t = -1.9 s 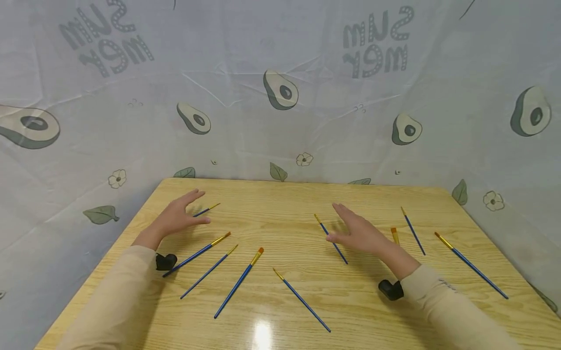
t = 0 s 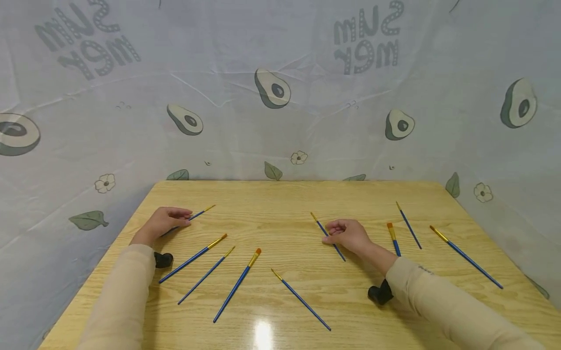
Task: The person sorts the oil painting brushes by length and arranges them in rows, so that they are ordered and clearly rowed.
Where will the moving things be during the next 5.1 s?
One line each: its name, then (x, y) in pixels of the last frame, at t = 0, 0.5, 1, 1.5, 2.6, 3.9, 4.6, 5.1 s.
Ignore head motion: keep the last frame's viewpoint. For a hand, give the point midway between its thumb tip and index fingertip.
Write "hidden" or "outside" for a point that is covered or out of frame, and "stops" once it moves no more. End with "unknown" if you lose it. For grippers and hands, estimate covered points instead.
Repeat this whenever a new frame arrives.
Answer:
thin blue paintbrush: (188, 220) (188, 219) (189, 219) (188, 219) (206, 208) (269, 198) (283, 199) (289, 199)
thin blue paintbrush: (328, 236) (328, 234) (328, 233) (328, 233) (334, 221) (323, 203) (320, 200) (313, 201)
left hand: (197, 217) (196, 217) (196, 217) (196, 217) (215, 204) (275, 193) (288, 197) (294, 198)
right hand: (330, 233) (331, 232) (332, 231) (332, 230) (336, 218) (326, 197) (323, 197) (317, 199)

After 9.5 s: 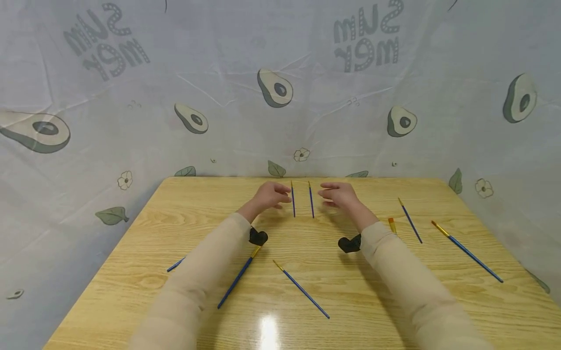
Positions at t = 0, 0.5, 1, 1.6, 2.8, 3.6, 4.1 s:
left hand: (296, 195) (287, 205) (270, 218) (247, 233) (222, 255) (224, 259) (224, 260)
right hand: (325, 189) (332, 191) (346, 197) (377, 202) (422, 217) (418, 219) (417, 222)

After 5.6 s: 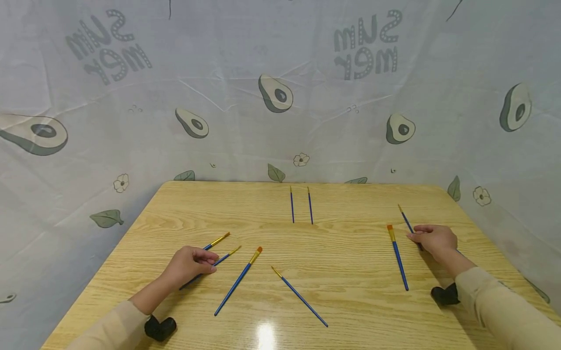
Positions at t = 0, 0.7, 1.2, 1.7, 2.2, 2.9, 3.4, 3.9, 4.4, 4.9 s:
thin blue paintbrush: (210, 267) (211, 257) (219, 246) (233, 234) (248, 223) (264, 210) (270, 205) stops
thin blue paintbrush: (411, 228) (408, 226) (401, 216) (383, 210) (361, 206) (344, 206) (336, 207) (332, 209) (330, 208) (328, 207)
left hand: (223, 264) (222, 252) (229, 240) (241, 228) (256, 217) (272, 205) (279, 198) stops
right hand: (418, 233) (415, 231) (406, 219) (387, 213) (367, 210) (349, 211) (342, 212) (338, 213) (334, 212) (333, 211)

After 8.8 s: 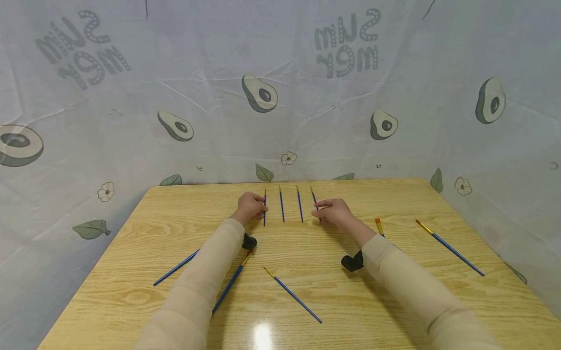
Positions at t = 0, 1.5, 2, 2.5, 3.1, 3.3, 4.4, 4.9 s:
thin blue paintbrush: (293, 295) (293, 295) (293, 295) (293, 291) (291, 294) (291, 293) (304, 264) (318, 225)
right hand: (320, 208) (297, 284) (295, 297) (297, 296) (296, 296) (297, 296) (308, 262) (321, 222)

